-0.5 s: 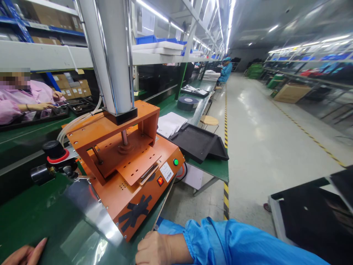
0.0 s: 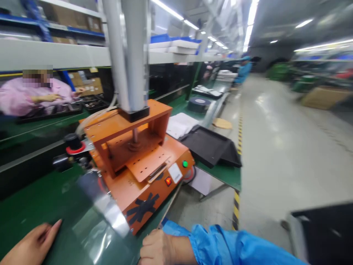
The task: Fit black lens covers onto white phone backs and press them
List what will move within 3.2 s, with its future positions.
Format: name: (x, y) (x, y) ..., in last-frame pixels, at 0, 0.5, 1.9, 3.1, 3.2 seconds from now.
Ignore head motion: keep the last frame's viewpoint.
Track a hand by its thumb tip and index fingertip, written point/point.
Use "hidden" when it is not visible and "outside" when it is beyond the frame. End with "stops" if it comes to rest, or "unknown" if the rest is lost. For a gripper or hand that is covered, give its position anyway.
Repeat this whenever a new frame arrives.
right hand: outside/(153, 264) outside outside stops

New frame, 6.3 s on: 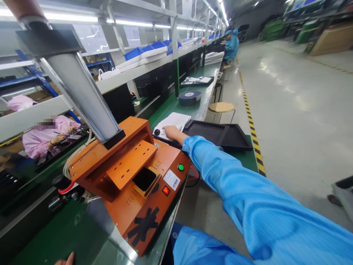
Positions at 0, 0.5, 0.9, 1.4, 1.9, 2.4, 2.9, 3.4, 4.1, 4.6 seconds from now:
right hand: (163, 132)/(164, 129) (172, 229)/(160, 237) outside outside outside outside outside outside outside outside

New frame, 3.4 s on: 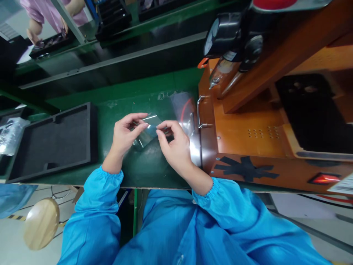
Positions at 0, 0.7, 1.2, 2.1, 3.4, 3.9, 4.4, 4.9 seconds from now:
clear plastic film: (148, 131) (147, 139) (145, 141) (144, 140) (106, 163) (87, 207) hidden hidden
left hand: (149, 125)/(147, 116) (157, 134)/(157, 121) (157, 132)/(154, 132) (156, 134)/(148, 135) (96, 157)/(93, 148) (87, 209)/(83, 206) (88, 166)/(82, 165) (86, 180)/(81, 171)
right hand: (160, 131)/(159, 129) (163, 129)/(162, 125) (160, 131)/(155, 127) (158, 133)/(159, 132) (147, 155)/(147, 158) (149, 159)/(149, 160) (146, 159)/(148, 162) (142, 166)/(144, 170)

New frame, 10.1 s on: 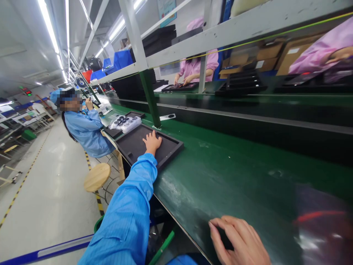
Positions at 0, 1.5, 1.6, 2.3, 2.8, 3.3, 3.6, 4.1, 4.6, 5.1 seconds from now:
white phone with black lens cover: (168, 117) (168, 117) (168, 117) (168, 117) (168, 117) (193, 111) (201, 116) (214, 122) (230, 122) (279, 189)
right hand: (214, 222)/(213, 223) (216, 223)/(212, 222) (216, 223)/(212, 221) (215, 221)/(211, 223) (214, 211)/(207, 214) (224, 209)/(211, 210) (220, 208)/(210, 211) (207, 206)/(209, 210) (209, 201)/(212, 204) (236, 215)/(231, 217)

